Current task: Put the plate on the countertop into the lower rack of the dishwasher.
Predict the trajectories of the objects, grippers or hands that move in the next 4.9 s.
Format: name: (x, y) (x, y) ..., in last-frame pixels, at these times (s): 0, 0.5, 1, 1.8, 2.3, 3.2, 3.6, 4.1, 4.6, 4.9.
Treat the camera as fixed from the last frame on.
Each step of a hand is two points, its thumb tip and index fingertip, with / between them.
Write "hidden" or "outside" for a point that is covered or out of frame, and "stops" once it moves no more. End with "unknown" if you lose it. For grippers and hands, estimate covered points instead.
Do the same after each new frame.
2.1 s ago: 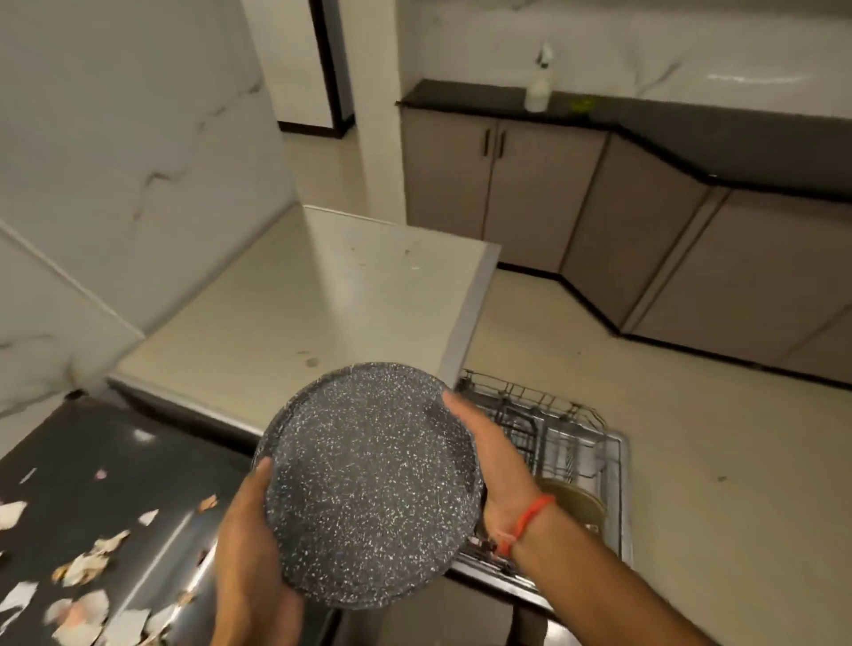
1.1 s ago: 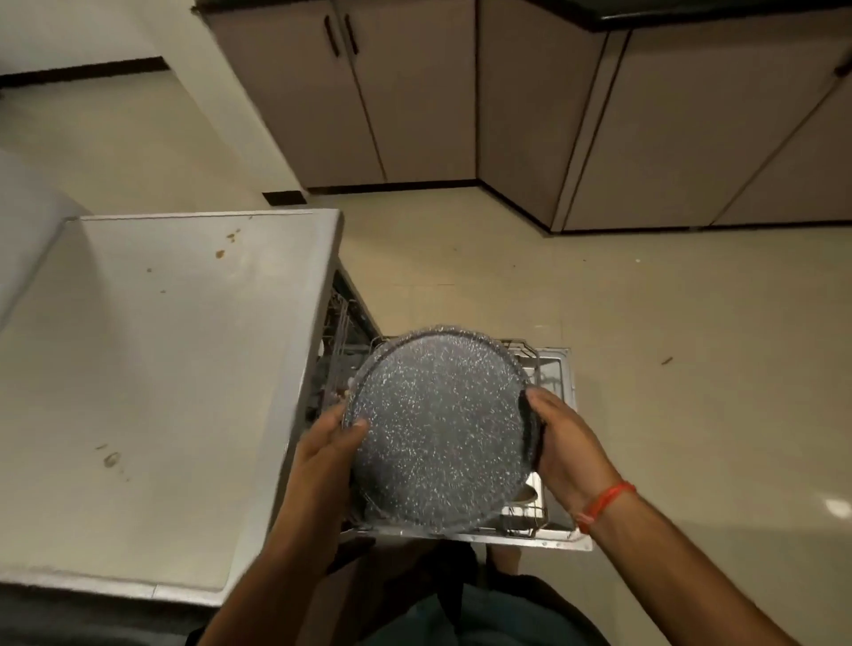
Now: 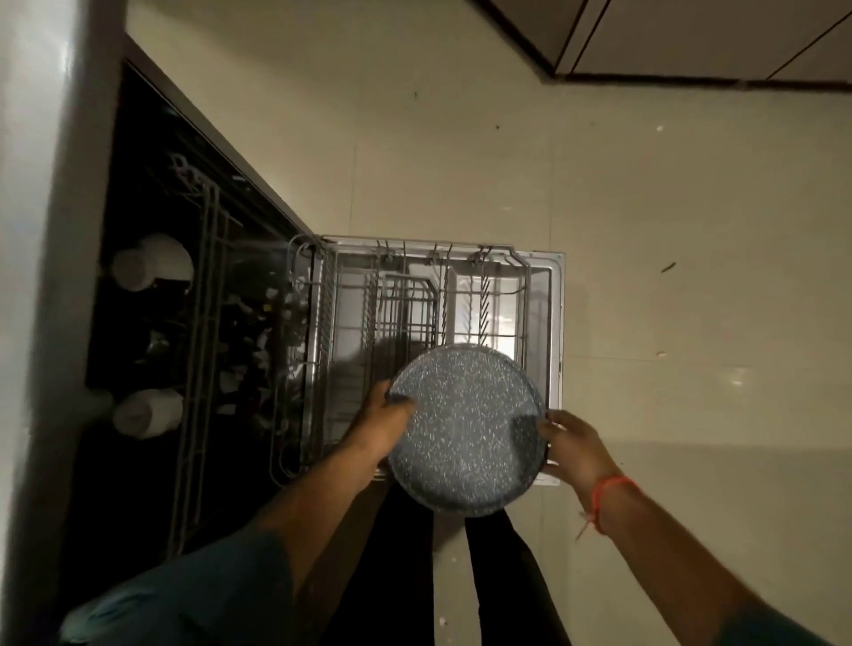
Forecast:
grey speckled plate: (466, 429) (483, 303) (478, 306) (467, 332) (463, 333) (323, 592) (323, 592) hidden hidden hidden
left hand: (417, 397)/(408, 381) (430, 317)/(425, 294) (438, 327)/(425, 306) (440, 331)/(435, 326) (443, 346)/(428, 322) (399, 417)/(377, 365) outside/(121, 535) unknown
right hand: (537, 426)/(528, 421) (535, 325)/(527, 300) (521, 327)/(519, 313) (498, 330)/(504, 327) (492, 332)/(503, 319) (432, 395)/(452, 356) outside/(195, 445) unknown

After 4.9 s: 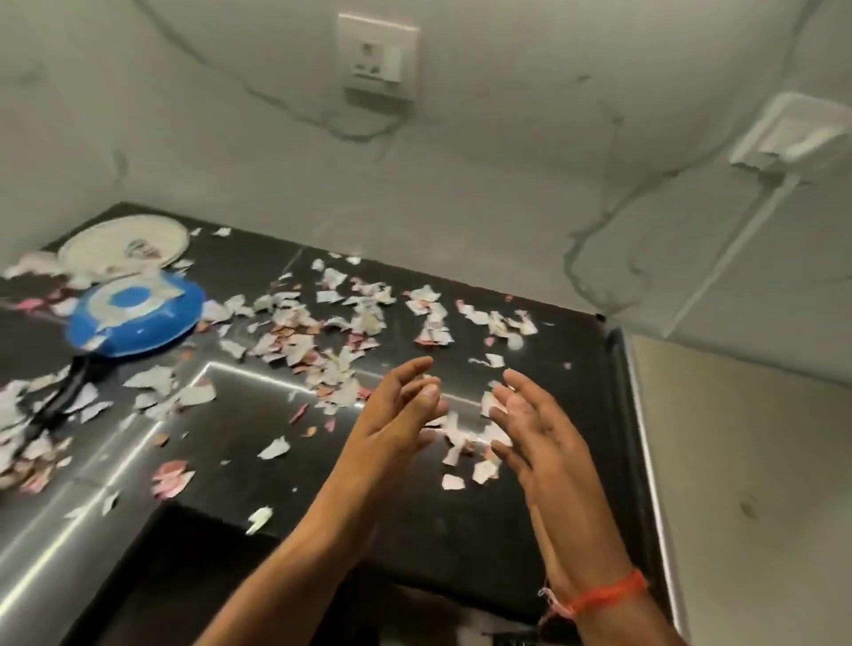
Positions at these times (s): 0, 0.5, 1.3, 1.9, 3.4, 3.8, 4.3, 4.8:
white plate: (124, 245) (124, 245) (124, 245) (124, 245) (155, 194) (206, 209) (268, 303) (483, 372)
left hand: (440, 381)/(437, 354) (224, 387)/(231, 360) (169, 345)/(178, 326) (114, 242)/(120, 239) (124, 208)/(114, 188) (154, 215)/(183, 198) (219, 303)/(231, 283) (430, 329)/(445, 317)
right hand: (510, 397)/(499, 365) (302, 354)/(286, 330) (260, 307)/(243, 291) (176, 255)/(174, 243) (211, 273)/(208, 272) (222, 269)/(214, 266) (364, 295)/(387, 278) (559, 368)/(538, 367)

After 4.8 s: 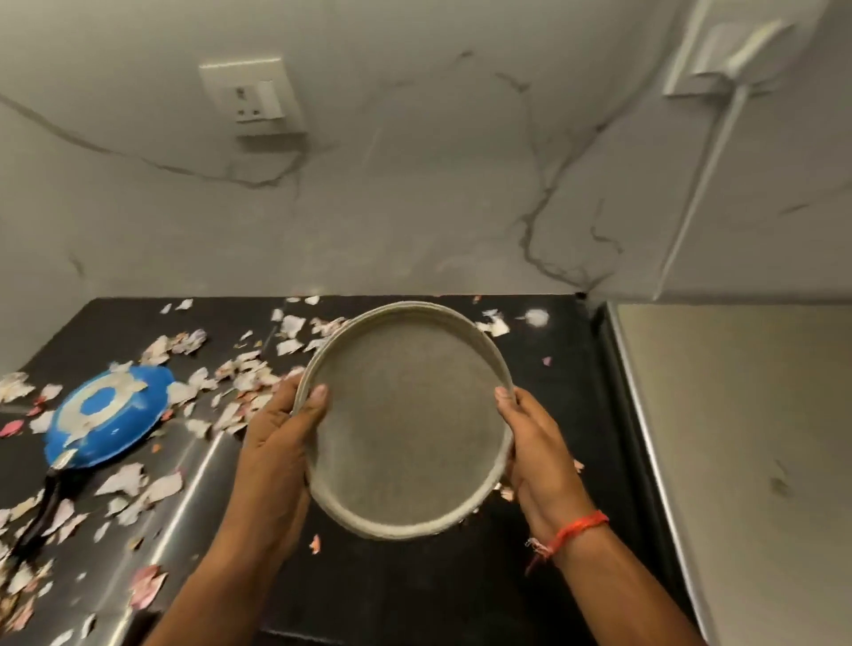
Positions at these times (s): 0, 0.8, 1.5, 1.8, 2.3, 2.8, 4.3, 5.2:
white plate: (405, 420) (667, 529) outside outside outside outside outside outside
left hand: (325, 392)/(344, 372) (631, 446)/(650, 442) outside outside outside outside outside outside
right hand: (497, 391)/(478, 392) (784, 581)/(767, 565) outside outside outside outside outside outside

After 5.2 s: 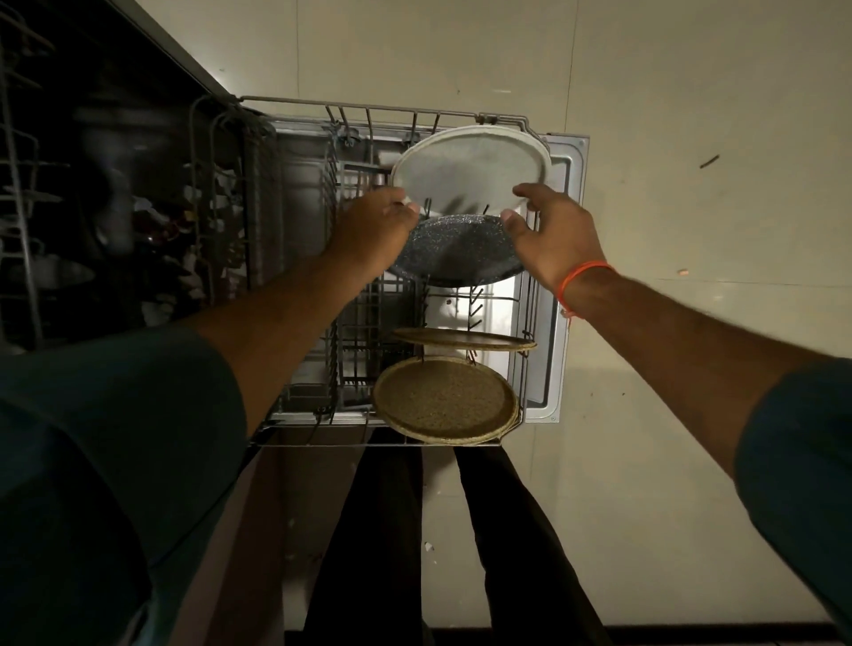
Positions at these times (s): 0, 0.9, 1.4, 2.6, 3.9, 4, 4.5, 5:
left hand: (414, 206)/(413, 207) (98, 496)/(169, 325) unknown
right hand: (507, 214)/(515, 191) (418, 407)/(416, 311) unknown

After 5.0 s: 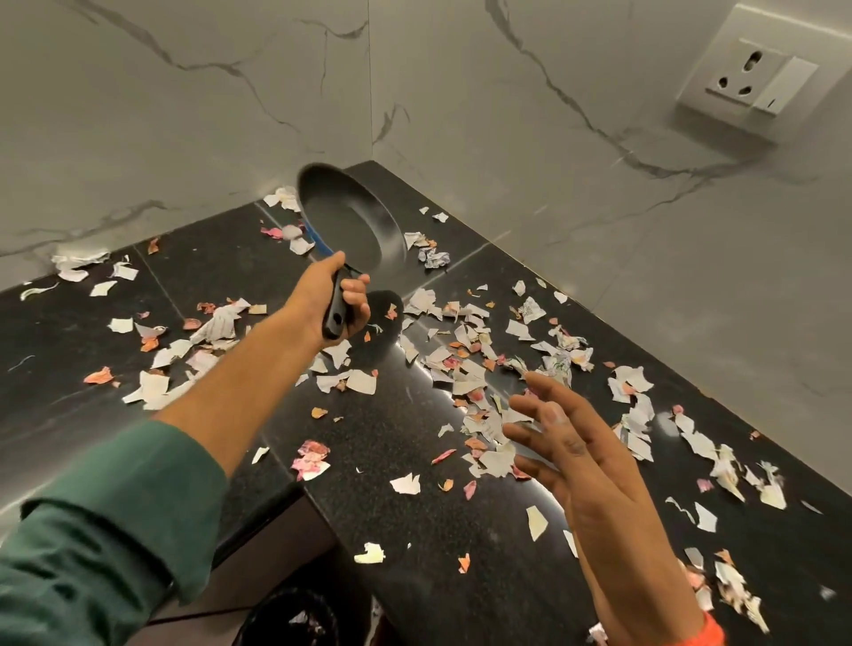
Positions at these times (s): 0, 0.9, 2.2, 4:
blue frying pan: (350, 220) (638, 473) hidden outside
left hand: (346, 255)/(364, 277) (577, 560)/(559, 524) unknown
right hand: (552, 413)/(524, 374) (631, 562)/(626, 501) unknown

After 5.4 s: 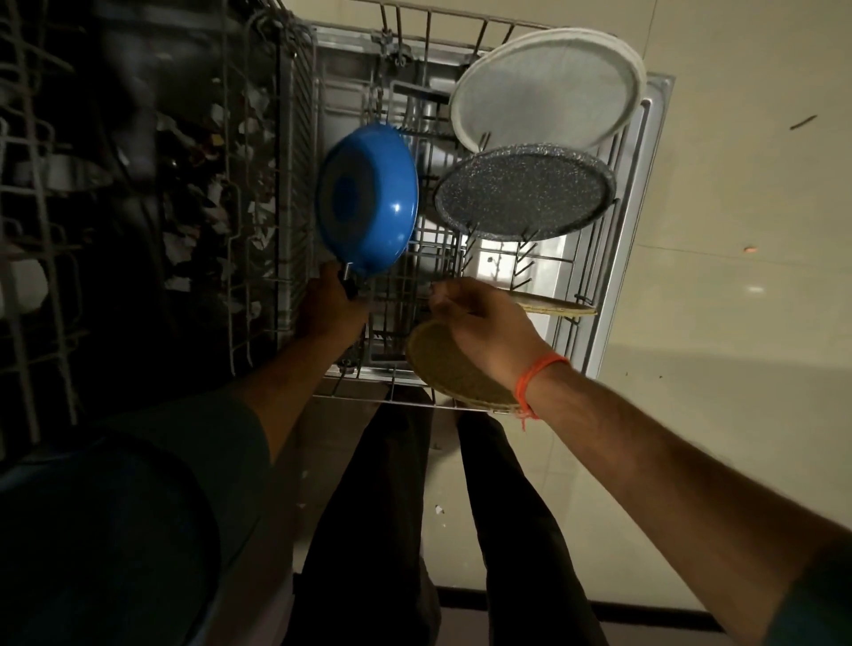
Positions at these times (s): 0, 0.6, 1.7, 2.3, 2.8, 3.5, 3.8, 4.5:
lower wire dishwasher rack: (426, 206) (426, 206) (428, 221) (427, 220) (357, 215) (207, 202) (202, 201) (211, 195)
left hand: (361, 296)/(343, 269) (417, 302)/(402, 281) (427, 321)/(413, 293) (397, 328)/(381, 302) (322, 343)/(289, 320) (337, 304)/(313, 264) (384, 311)/(383, 283) (375, 316)/(384, 278)
right hand: (436, 293)/(428, 288) (450, 309)/(441, 303) (579, 279)/(597, 269) (556, 263)/(573, 271) (481, 256)/(515, 263) (357, 234)/(353, 247) (372, 232)/(354, 250) (453, 283)/(442, 299)

